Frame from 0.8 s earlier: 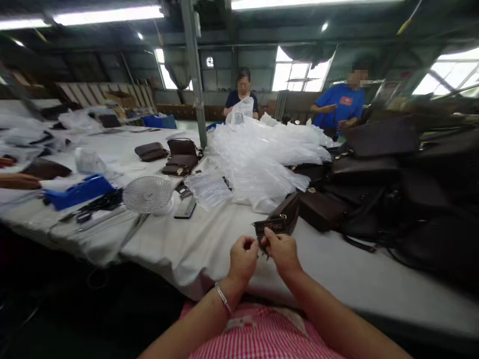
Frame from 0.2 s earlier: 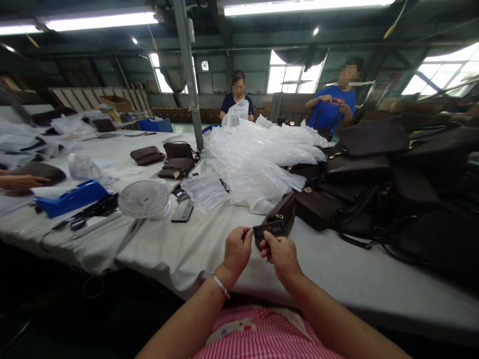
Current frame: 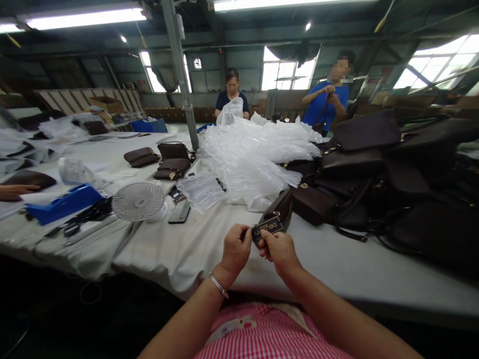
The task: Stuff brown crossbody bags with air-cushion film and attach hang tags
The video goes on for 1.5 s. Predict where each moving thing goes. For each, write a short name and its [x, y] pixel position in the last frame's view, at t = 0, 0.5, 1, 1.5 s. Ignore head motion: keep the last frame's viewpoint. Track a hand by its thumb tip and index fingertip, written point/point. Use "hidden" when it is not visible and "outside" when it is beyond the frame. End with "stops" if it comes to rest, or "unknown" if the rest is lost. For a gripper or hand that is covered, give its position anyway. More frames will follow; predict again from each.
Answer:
black hang tag: [266, 229] [270, 228] [266, 226] [215, 248]
left hand: [250, 230]/[251, 234] [259, 246]/[258, 252] [252, 224]/[252, 230] [206, 249]/[204, 252]
right hand: [261, 229]/[261, 243] [264, 225]/[265, 236] [260, 228]/[259, 241] [295, 237]/[295, 233]

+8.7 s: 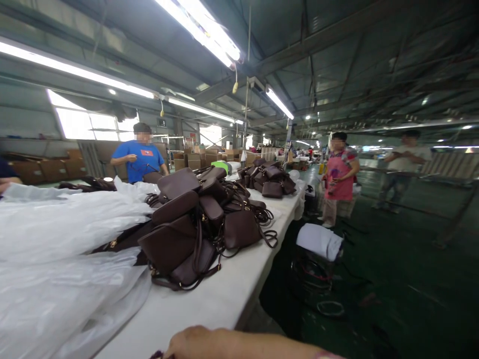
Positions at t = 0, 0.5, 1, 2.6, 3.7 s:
brown crossbody bag with long strap: hidden [157, 340] outside outside outside

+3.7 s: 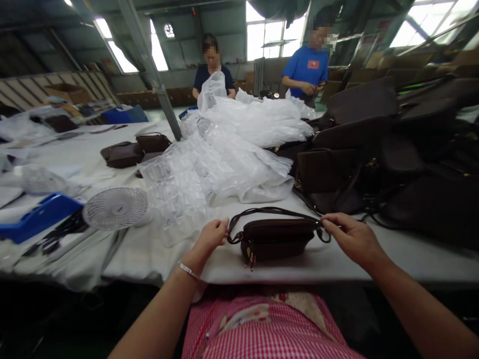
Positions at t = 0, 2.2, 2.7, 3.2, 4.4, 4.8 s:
brown crossbody bag with long strap: [277, 240] hidden hidden [263, 240] [266, 253] [274, 251]
clear air-cushion film sheet: [176, 191] [165, 182] [170, 173] [170, 176] [102, 227] [102, 227]
left hand: [230, 219]/[231, 228] [194, 195]/[175, 191] [186, 182]/[178, 182] [185, 185]/[184, 183] [185, 147]/[182, 148] [178, 150]/[180, 151]

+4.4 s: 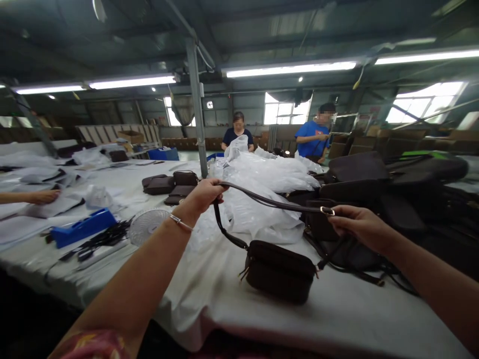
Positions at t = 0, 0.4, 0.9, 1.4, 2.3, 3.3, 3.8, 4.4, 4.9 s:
left hand: [230, 187]/[227, 187] [227, 189]/[225, 189] [220, 198]/[218, 196] [222, 209]/[224, 216] [220, 181]/[224, 173] [279, 225]/[277, 232] [286, 224]/[283, 232] [290, 216]/[287, 225] [305, 214]/[300, 212]
right hand: [328, 219]/[325, 216] [338, 213]/[335, 211] [342, 217]/[341, 215] [343, 209]/[349, 221] [327, 207]/[324, 207] [296, 229]/[293, 220] [298, 223]/[295, 219] [299, 221]/[297, 219] [298, 201]/[297, 197]

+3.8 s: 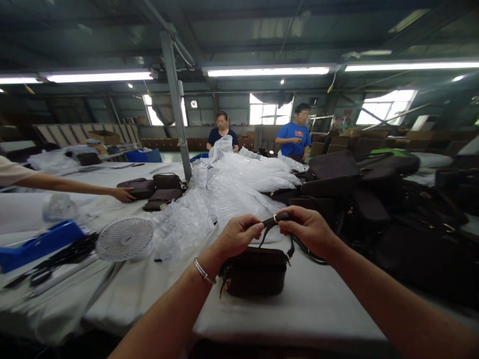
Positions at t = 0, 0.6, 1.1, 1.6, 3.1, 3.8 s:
brown crossbody bag with long strap: [254, 272] [258, 271] [255, 273] [250, 271] [241, 268] [241, 266]
left hand: [265, 227]/[263, 234] [269, 218]/[267, 228] [283, 215]/[280, 213] [280, 220]/[276, 216] [224, 242]/[217, 246] [214, 254]/[215, 263]
right hand: [277, 225]/[275, 220] [277, 223]/[276, 221] [276, 203]/[275, 198] [277, 207]/[276, 207] [242, 223]/[241, 223] [248, 198]/[250, 197]

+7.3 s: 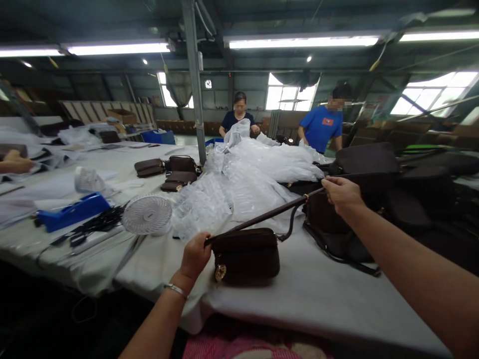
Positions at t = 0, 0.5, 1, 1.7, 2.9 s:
brown crossbody bag with long strap: [246, 255] [242, 261] [243, 270] [242, 272] [254, 263]
left hand: [212, 237]/[205, 236] [209, 234]/[204, 234] [212, 240]/[208, 236] [212, 241]/[213, 238] [278, 181]/[267, 191]

